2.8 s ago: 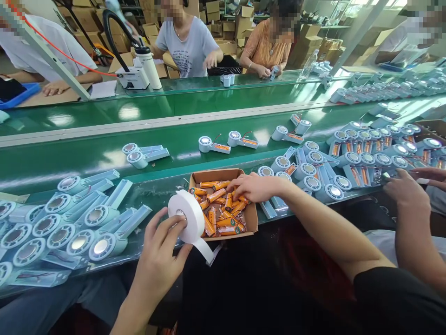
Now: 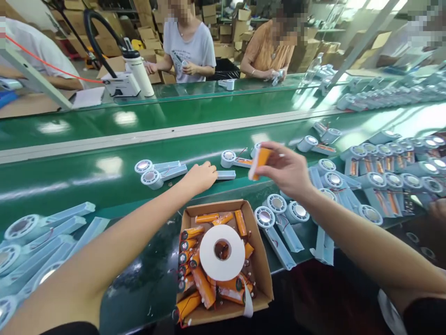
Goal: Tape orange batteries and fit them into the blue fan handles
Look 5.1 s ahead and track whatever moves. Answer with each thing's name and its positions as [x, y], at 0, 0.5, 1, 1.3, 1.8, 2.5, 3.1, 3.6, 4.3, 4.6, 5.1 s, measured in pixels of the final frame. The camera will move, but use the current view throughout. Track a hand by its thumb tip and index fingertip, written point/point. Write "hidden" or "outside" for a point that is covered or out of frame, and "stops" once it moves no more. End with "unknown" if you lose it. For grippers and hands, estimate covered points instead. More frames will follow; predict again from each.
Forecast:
white tape roll: [222, 251] [222, 251] [222, 251] [222, 251] [222, 251] [170, 256] [199, 288] [212, 277] [226, 222] [227, 226] [227, 226]
orange battery: [260, 162] [229, 169] [238, 171] [243, 172] [257, 169] [295, 163] stops
orange battery: hidden hidden hidden hidden hidden hidden [253, 254] [244, 266] [370, 159] [303, 172] [234, 160]
light blue fan housing: [216, 175] [216, 175] [226, 174] [231, 173] [234, 178] [279, 161] stops
light blue fan housing: [162, 176] [162, 176] [162, 176] [162, 176] [162, 176] [162, 176] [162, 176] [162, 176] [162, 176] [215, 166] [221, 170]
left hand: [211, 176]/[213, 180] [221, 170]/[221, 173] [229, 168]/[222, 170] [233, 168]/[228, 164] [231, 165]/[230, 162] [173, 287]/[179, 266] [183, 319]/[206, 304] [189, 316]/[217, 291] [227, 225]/[226, 215] [206, 175]/[212, 172] [214, 176]/[217, 174]
right hand: [253, 171]/[256, 148] [229, 175]/[224, 169] [226, 183]/[227, 181] [238, 170]/[234, 170] [236, 172]/[233, 170] outside [248, 286]/[240, 244] [240, 293]/[243, 270] [368, 171]/[387, 133] [298, 183]/[302, 154] [230, 163]/[226, 155]

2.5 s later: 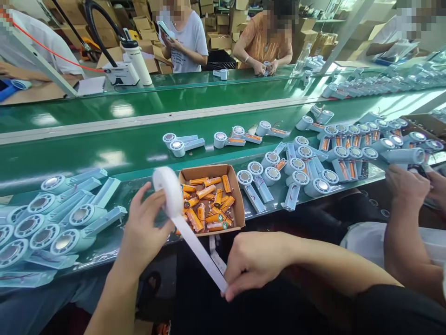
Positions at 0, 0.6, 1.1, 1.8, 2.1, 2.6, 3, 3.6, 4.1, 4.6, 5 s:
white tape roll: [168, 192] [189, 217] [199, 211] [213, 185] [214, 188] [214, 188] [214, 188] [214, 188] [214, 188] [205, 182] [156, 193]
orange battery: hidden [225, 186] [220, 196] [312, 122] [267, 135] [222, 137] [217, 145] [227, 145] [232, 143] [239, 141] [239, 141]
light blue fan housing: [185, 146] [185, 146] [185, 146] [185, 146] [204, 142] [209, 147] [209, 144] [216, 145] [219, 143] [244, 132] [244, 132]
left hand: [171, 212]/[174, 196] [178, 233]/[193, 222] [181, 226]/[202, 216] [213, 182]/[214, 178] [199, 151]/[204, 149] [205, 152]/[208, 152] [208, 144]/[210, 145] [213, 141]/[213, 140] [217, 138]/[218, 137] [200, 194]/[207, 188] [165, 210]/[164, 198]
right hand: [226, 303]/[234, 297] [218, 198]/[218, 184] [215, 209]/[220, 202] [301, 125]/[319, 100] [259, 139]/[266, 121] [217, 139]/[215, 132] [218, 149]/[216, 147] [224, 144]/[220, 141] [223, 149]/[220, 149] [221, 195]/[227, 195] [201, 250]/[204, 253]

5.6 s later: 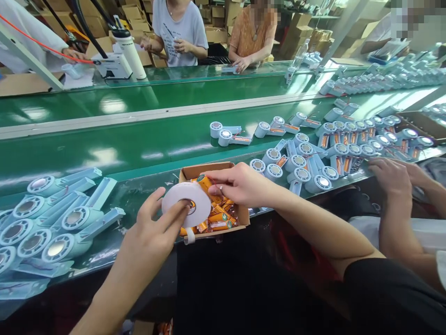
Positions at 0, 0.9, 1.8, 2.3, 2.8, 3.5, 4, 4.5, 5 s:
white tape roll: [186, 204] [230, 167] [211, 188] [211, 188] [211, 188] [211, 188] [213, 185] [146, 210] [175, 229]
orange battery: [206, 183] [293, 126] [230, 121] [213, 120] [206, 134] [227, 134] stops
light blue fan housing: [223, 129] [223, 129] [224, 117] [200, 133] [202, 135] [218, 131] stops
left hand: [166, 219]/[189, 210] [227, 173]/[238, 168] [220, 129]/[223, 131] [195, 143]/[196, 145] [206, 135]/[203, 136] [209, 152]/[210, 150] [207, 199]/[209, 193] [170, 226]/[174, 210] [177, 247]/[187, 236]
right hand: [211, 187]/[203, 188] [264, 142]/[262, 138] unknown

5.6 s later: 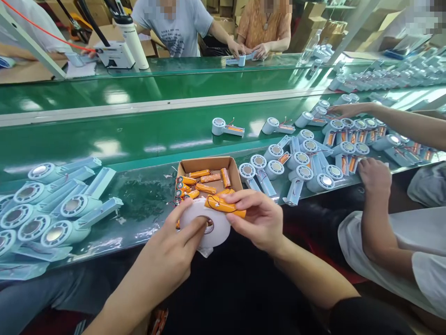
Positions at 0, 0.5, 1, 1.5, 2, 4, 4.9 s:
white tape roll: [206, 223] [207, 219] [208, 181] [210, 185] [210, 185] [154, 174] [188, 196]
orange battery: [226, 205] [240, 191] [265, 154] [237, 134] [218, 120] [253, 124] [253, 124]
light blue fan housing: [85, 197] [85, 197] [85, 197] [100, 184] hidden [241, 124] [241, 124]
left hand: [186, 238]/[206, 227] [202, 235]/[225, 225] [192, 200]/[193, 186] [110, 177]/[112, 188] unknown
right hand: [226, 219]/[238, 215] [227, 204]/[228, 181] [256, 163]/[281, 132] unknown

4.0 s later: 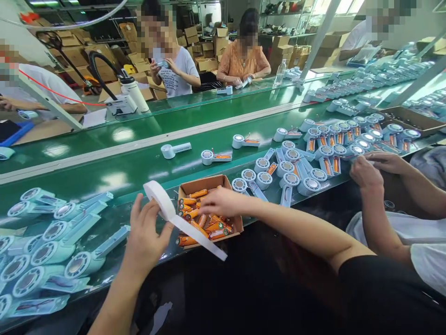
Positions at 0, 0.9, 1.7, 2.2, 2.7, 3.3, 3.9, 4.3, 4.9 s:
white tape roll: [160, 200] [190, 215] [215, 224] [200, 201] [200, 201] [200, 201] [200, 201] [183, 214] [183, 240]
orange battery: hidden [203, 199] [268, 137] [254, 147] [226, 154] [206, 158] [215, 161] stops
light blue fan housing: [174, 150] [174, 150] [174, 150] [190, 142] [199, 159] [199, 159] [207, 159] stops
left hand: [168, 219]/[171, 204] [169, 229]/[195, 224] [200, 236]/[217, 228] [195, 142]/[191, 139] [201, 170]/[202, 167] [199, 158]/[202, 161] [206, 178]/[205, 174] [175, 222]/[184, 215] [175, 246]/[188, 248]
right hand: [201, 219]/[205, 223] [208, 211]/[201, 204] [258, 146]/[257, 146] [260, 157]/[266, 141] unknown

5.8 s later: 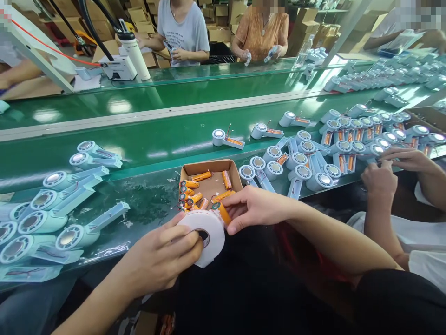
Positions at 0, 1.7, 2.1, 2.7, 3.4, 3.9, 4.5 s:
white tape roll: [202, 236] [214, 191] [214, 191] [214, 191] [196, 192] [178, 211] [185, 222]
orange battery: [225, 214] hidden [228, 125] [240, 128] [260, 133] stops
light blue fan housing: [86, 229] [182, 143] [198, 136] [203, 135] [214, 130] stops
left hand: [182, 248]/[202, 246] [184, 156]/[184, 145] [199, 144]/[199, 144] [204, 132]/[206, 135] [197, 205]/[204, 197] [182, 228]/[183, 215] [173, 234]/[187, 227]

